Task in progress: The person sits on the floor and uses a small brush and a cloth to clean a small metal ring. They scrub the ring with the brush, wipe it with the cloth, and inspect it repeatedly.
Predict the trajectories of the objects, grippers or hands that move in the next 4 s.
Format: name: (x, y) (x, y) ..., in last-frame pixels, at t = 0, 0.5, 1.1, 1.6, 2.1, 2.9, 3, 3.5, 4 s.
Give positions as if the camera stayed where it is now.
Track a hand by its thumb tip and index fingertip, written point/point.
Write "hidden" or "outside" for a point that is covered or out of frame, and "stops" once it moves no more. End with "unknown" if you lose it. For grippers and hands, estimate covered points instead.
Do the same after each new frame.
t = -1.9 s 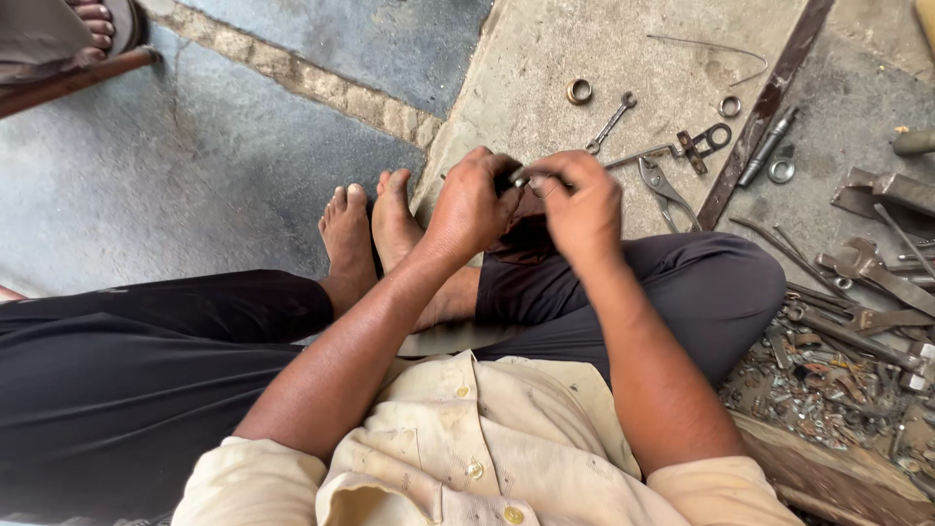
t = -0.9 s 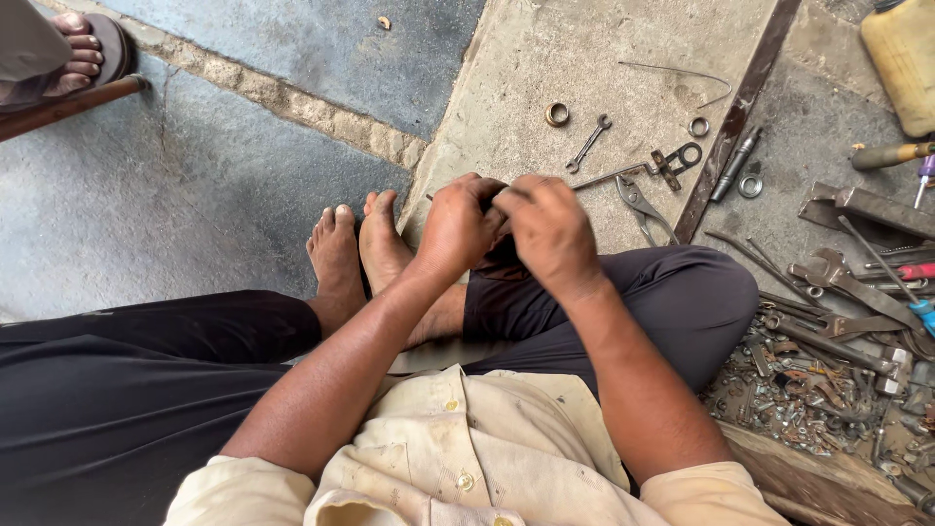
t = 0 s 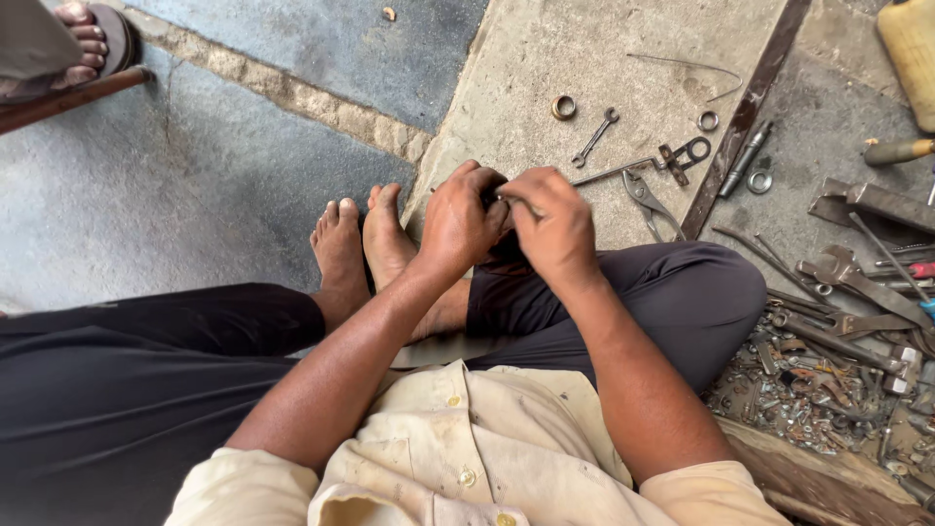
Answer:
shiny steel ring: (501, 196) (502, 191) (503, 185) hidden hidden (514, 173) stops
small folded piece of sandpaper: hidden (517, 190) (523, 190) hidden hidden (547, 176) (547, 176) (525, 182) (528, 195)
left hand: (502, 202)/(500, 185) (504, 199)/(500, 183) (505, 198)/(500, 183) (503, 206)/(506, 182) (504, 201)/(508, 179) (513, 178)/(518, 153) (514, 180)/(515, 159) (515, 188)/(511, 172) (522, 193)/(517, 171)
right hand: (521, 200)/(513, 189) (519, 194)/(515, 180) (524, 197)/(519, 184) (523, 203)/(511, 194) (523, 202)/(510, 193) (555, 169)/(550, 163) (554, 171)/(550, 163) (522, 188)/(527, 174) (534, 183)/(533, 176)

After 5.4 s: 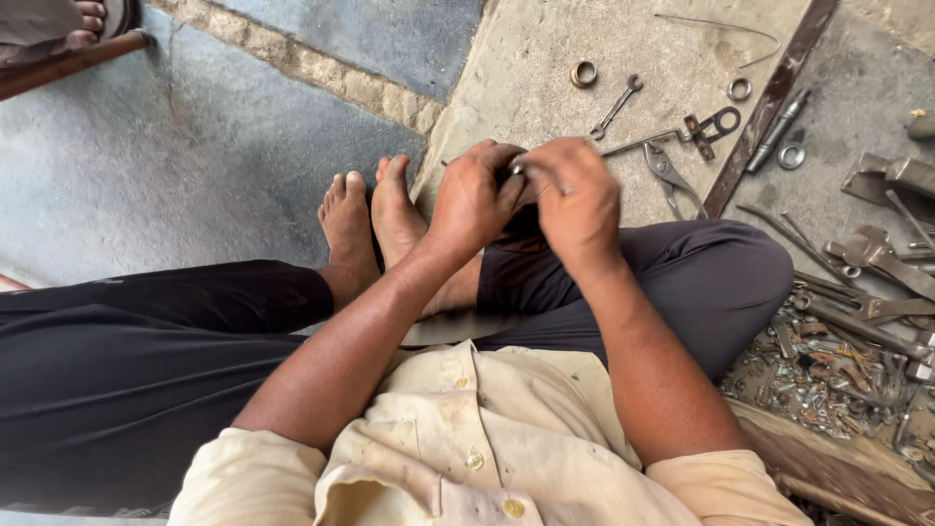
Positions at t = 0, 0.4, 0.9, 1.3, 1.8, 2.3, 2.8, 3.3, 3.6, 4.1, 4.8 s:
shiny steel ring: (517, 167) (512, 170) (521, 148) (526, 166) (528, 160) (527, 157) stops
small folded piece of sandpaper: hidden hidden (567, 154) hidden hidden hidden (544, 160) (542, 168) (538, 163) (537, 170) (545, 162)
left hand: (517, 175)/(522, 149) (516, 173)/(520, 151) (526, 155)/(531, 134) (540, 184)/(540, 167) (535, 171)/(538, 151) (533, 172)/(537, 151) (538, 169)/(535, 148) (529, 165)/(527, 143) (525, 170)/(522, 145) (522, 168)/(523, 144) (532, 165)/(531, 140)
right hand: (537, 166)/(533, 154) (535, 170)/(529, 161) (572, 148)/(576, 141) (539, 162)/(541, 152) (555, 153)/(558, 147) (554, 150)/(560, 146) (552, 160)/(555, 153) (546, 168)/(546, 158) (546, 163)/(546, 151) (543, 163)/(542, 147) (549, 158)/(550, 146)

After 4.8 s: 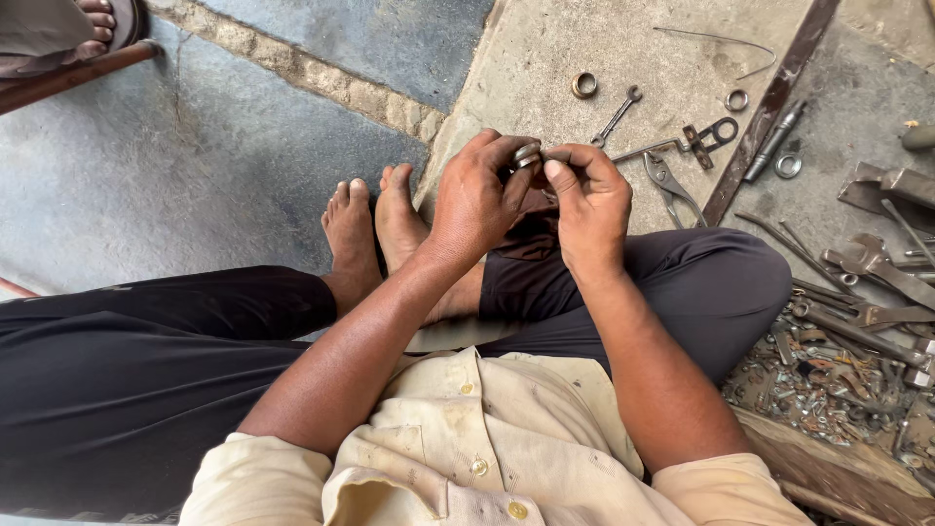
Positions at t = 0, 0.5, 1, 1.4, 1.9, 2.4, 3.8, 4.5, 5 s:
shiny steel ring: (526, 155) (518, 164) (526, 156) (521, 157) (515, 146) (534, 162) (514, 182) (518, 159) hidden
small folded piece of sandpaper: (545, 167) (544, 169) (544, 172) (537, 167) (580, 155) (593, 148) (623, 176) stops
maroon cloth rag: (535, 219) (535, 219) (535, 219) (535, 219) (535, 219) (535, 219) (529, 179) (573, 177) (527, 183)
left hand: (532, 170)/(531, 146) (519, 175)/(521, 147) (531, 165)/(525, 150) (522, 171)/(519, 150) (524, 166)/(524, 145) (534, 171)/(545, 140) (516, 183)/(521, 183) (518, 178)/(509, 171) (520, 187)/(527, 176)
right hand: (549, 163)/(550, 152) (535, 172)/(532, 160) (549, 160)/(546, 152) (538, 164)/(537, 152) (593, 133)/(592, 127) (605, 136)/(600, 131) (520, 213)/(527, 173) (630, 128)/(608, 138) (544, 166)/(541, 152)

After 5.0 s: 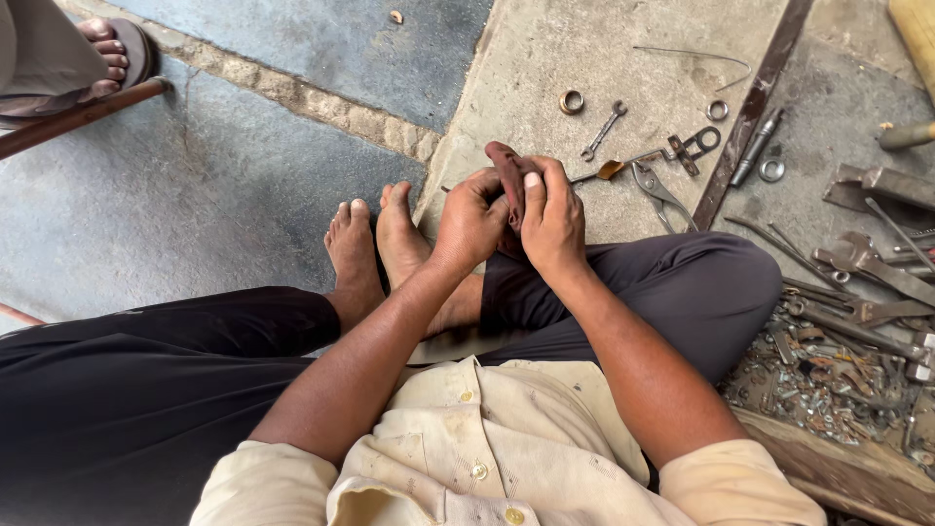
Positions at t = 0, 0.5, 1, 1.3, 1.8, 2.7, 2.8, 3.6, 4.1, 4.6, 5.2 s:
maroon cloth rag: (511, 193) (508, 197) (506, 218) (532, 228) (505, 243) (501, 236) (500, 237) (531, 218) (510, 204) (534, 205) (523, 222)
left hand: (511, 199)/(518, 188) (511, 202)/(514, 190) (522, 214)/(520, 203) (524, 212)/(522, 200) (499, 196)/(510, 196) (509, 189)/(525, 192) (506, 190)/(521, 188) (515, 191)/(530, 205) (496, 179)/(507, 190) (516, 188)/(516, 190) (513, 181)/(510, 181)
right hand: (533, 178)/(529, 165) (534, 190)/(534, 167) (529, 187)/(513, 171) (559, 169)/(542, 162) (522, 212)/(509, 174) (513, 206)/(518, 184) (506, 206)/(517, 180) (533, 171)/(524, 171) (519, 183)/(512, 153) (545, 164)/(537, 169) (526, 191)/(536, 181)

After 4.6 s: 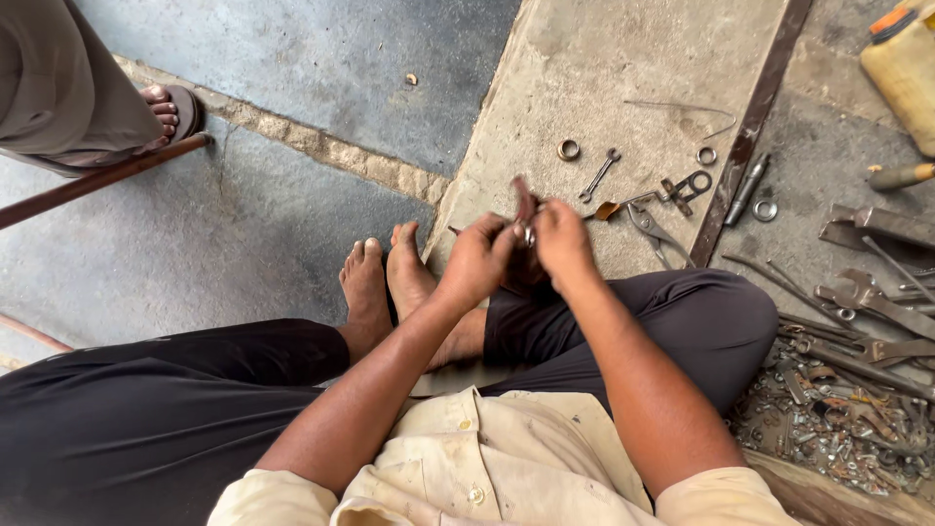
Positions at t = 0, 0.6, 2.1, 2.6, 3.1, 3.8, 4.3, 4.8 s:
shiny steel ring: (527, 235) hidden hidden hidden hidden (515, 231) (507, 229) (523, 227)
maroon cloth rag: (524, 241) (511, 256) (515, 244) (520, 236) (526, 243) (523, 249) (522, 258) (533, 261)
left hand: (512, 226)/(514, 229) (508, 219)/(506, 220) (509, 220)/(516, 207) (509, 219)/(514, 202) (519, 237)/(521, 197) (512, 246)/(517, 208) (494, 214)/(508, 210) (519, 243)/(526, 202)
right hand: (541, 205)/(534, 210) (522, 229)/(532, 220) (515, 232)/(522, 233) (522, 230)/(523, 233) (548, 222)/(528, 212) (540, 219)/(524, 221) (527, 222)/(532, 198) (533, 223)/(529, 216)

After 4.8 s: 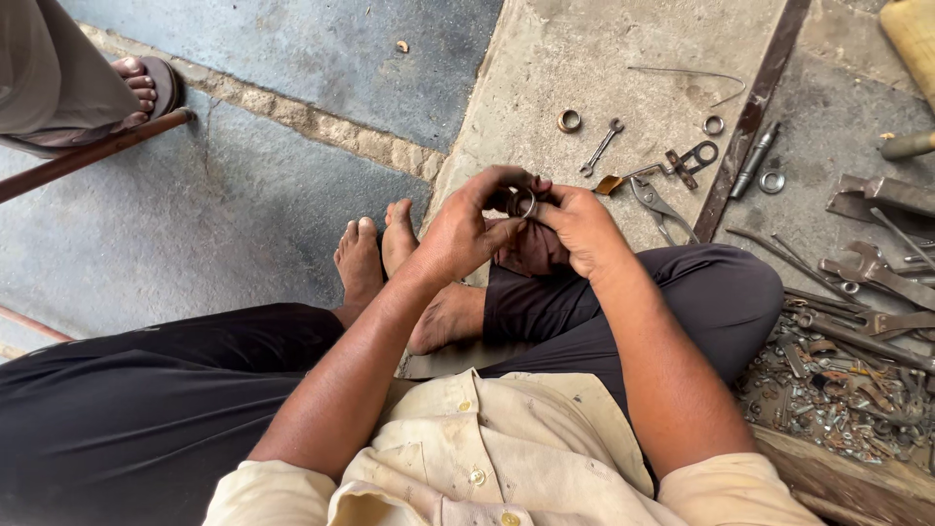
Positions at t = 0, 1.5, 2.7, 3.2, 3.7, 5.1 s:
shiny steel ring: (522, 203) hidden hidden (489, 185) (828, 139) (812, 154)
maroon cloth rag: (533, 238) (512, 238) (494, 221) (539, 247) stops
tarnished brassy ring: (570, 120) (570, 120) (570, 120) (570, 120) (570, 120) (545, 108)
dark metal bracket with ring end: (691, 161) (691, 161) (691, 161) (691, 161) (691, 161) (695, 140)
left hand: (518, 220)/(524, 175) (502, 203)/(515, 198) (486, 185)/(491, 199) (465, 173)/(464, 155) (529, 280)/(536, 236) (544, 135)/(548, 98)
right hand: (532, 198)/(528, 191) (524, 210)/(521, 200) (508, 217)/(501, 203) (512, 233)/(522, 172) (799, 154)/(825, 130) (635, 161)/(648, 153)

